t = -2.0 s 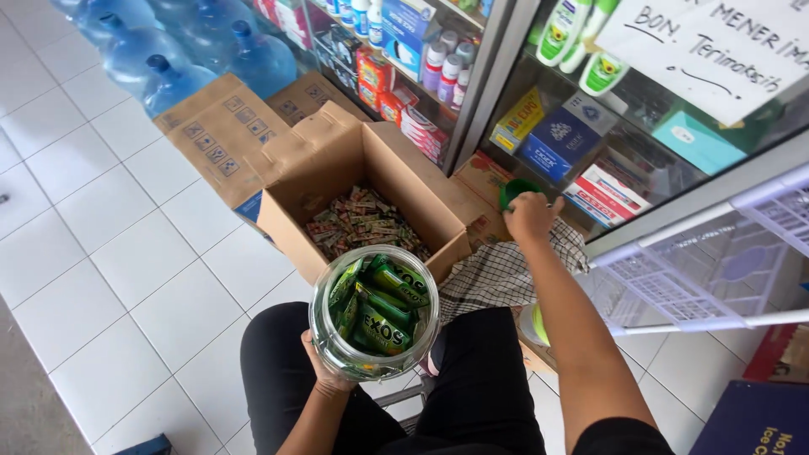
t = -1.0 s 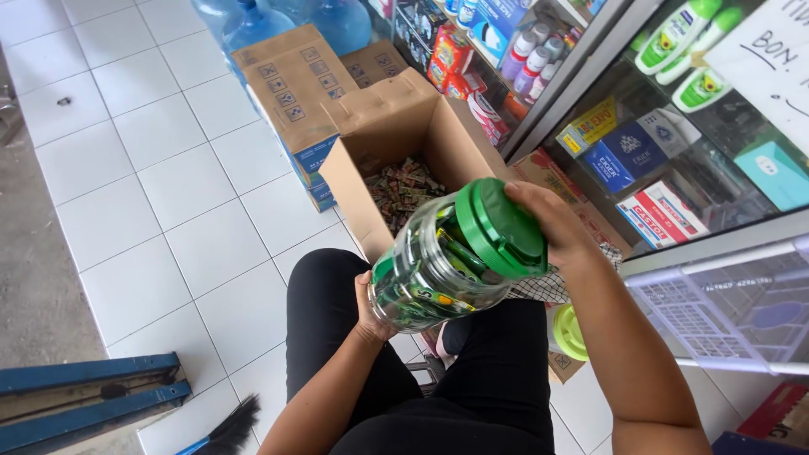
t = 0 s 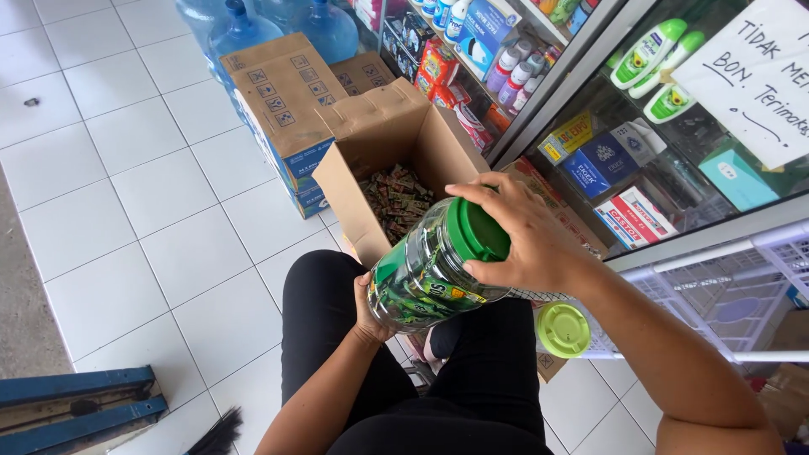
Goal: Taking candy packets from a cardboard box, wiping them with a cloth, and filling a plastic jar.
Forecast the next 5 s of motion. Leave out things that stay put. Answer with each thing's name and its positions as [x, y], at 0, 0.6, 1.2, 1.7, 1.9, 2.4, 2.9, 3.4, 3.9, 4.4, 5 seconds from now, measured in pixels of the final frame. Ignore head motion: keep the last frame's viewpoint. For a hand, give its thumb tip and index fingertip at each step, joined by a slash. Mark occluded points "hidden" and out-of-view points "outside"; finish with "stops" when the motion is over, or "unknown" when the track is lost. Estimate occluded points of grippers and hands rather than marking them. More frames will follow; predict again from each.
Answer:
clear plastic jar of green candy packets: [430, 269] [446, 273] [439, 275] [440, 277] [434, 270] [420, 259] [444, 267] [482, 320] [553, 272] outside outside
dark green jar lid: [480, 234] [507, 252] [494, 255] [496, 253] [513, 241] [456, 227] [491, 269] [539, 325] [651, 273] outside hidden
black and white checked cloth: [537, 294] [537, 294] hidden hidden hidden [537, 258] [527, 268] [474, 225] [677, 202] outside outside
left hand: [367, 272]/[409, 267] [368, 273]/[409, 268] [369, 271]/[410, 268] [369, 270]/[407, 265] [365, 271]/[403, 264] [352, 269]/[389, 264] [359, 272]/[397, 259] [414, 264]/[462, 278] [492, 219]/[525, 246] [761, 104]/[740, 22] [797, 11]/outside
right hand: [469, 271]/[455, 188] [490, 272]/[507, 189] [506, 327]/[461, 204] [505, 316]/[446, 222] [522, 277]/[519, 170] [557, 265]/[566, 248] [529, 288]/[544, 242] [543, 298]/[559, 283] [646, 281]/[674, 261] outside outside

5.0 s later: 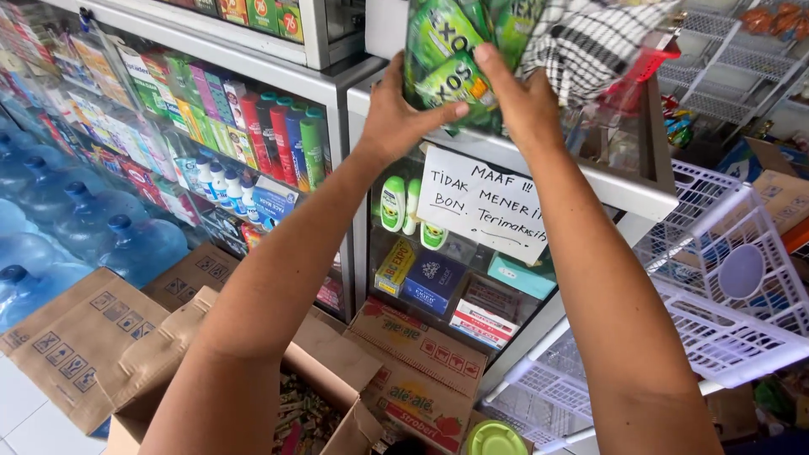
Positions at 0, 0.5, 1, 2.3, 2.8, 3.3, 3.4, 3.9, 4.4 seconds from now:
clear plastic jar of green candy packets: [470, 53] [412, 44] [411, 43] [423, 43] hidden hidden hidden hidden hidden
black and white checked cloth: [592, 44] [506, 52] [532, 66] [535, 67] [483, 131] [504, 437] outside [491, 440] [478, 418]
plastic jar with lime green lid: [496, 442] [496, 442] [496, 442] [496, 442] [496, 442] [496, 442] [496, 442] [496, 442] [505, 384]
open cardboard box of candy packets: [288, 392] [288, 392] [288, 392] [288, 392] [288, 392] [256, 379] [256, 370] [282, 334] [279, 332]
left hand: [467, 116]/[410, 52] [422, 78]/[369, 27] [419, 72]/[366, 27] [425, 86]/[366, 41] [359, 361]/[331, 305] [319, 447]/[306, 405] [310, 436]/[307, 405] [303, 429]/[301, 419] [307, 435]/[301, 415]
right hand: [485, 55]/[513, 68] [449, 82]/[481, 75] [504, 71]/[508, 61] [512, 70]/[519, 58] [505, 101]/[514, 85] [505, 397]/[519, 414] [519, 419]/[538, 440] [498, 393]/[513, 413] [509, 408]/[506, 403]

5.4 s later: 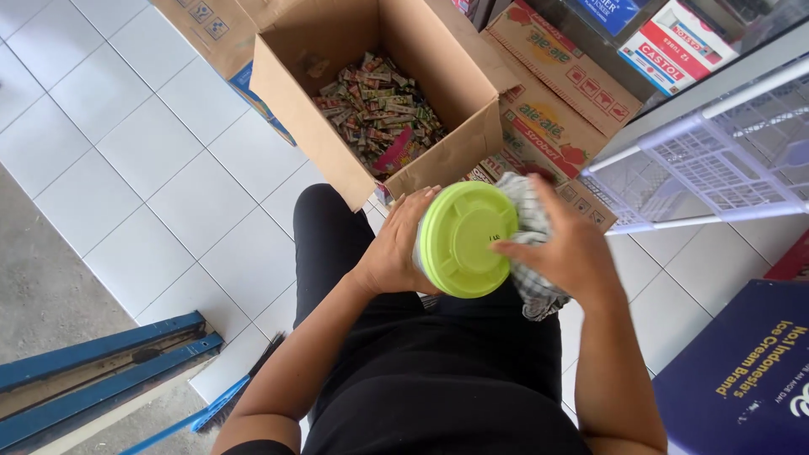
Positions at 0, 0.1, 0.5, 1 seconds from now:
black and white checked cloth: [533, 246] [524, 268] [523, 305] [487, 232]
plastic jar with lime green lid: [464, 240] [451, 251] [438, 305] [444, 280]
left hand: [447, 290]/[431, 190] [441, 294]/[430, 195] [431, 339]/[460, 238] [459, 332]/[468, 232]
right hand: [497, 248]/[535, 179] [473, 252]/[499, 196] [485, 274]/[481, 243] [475, 343]/[489, 218]

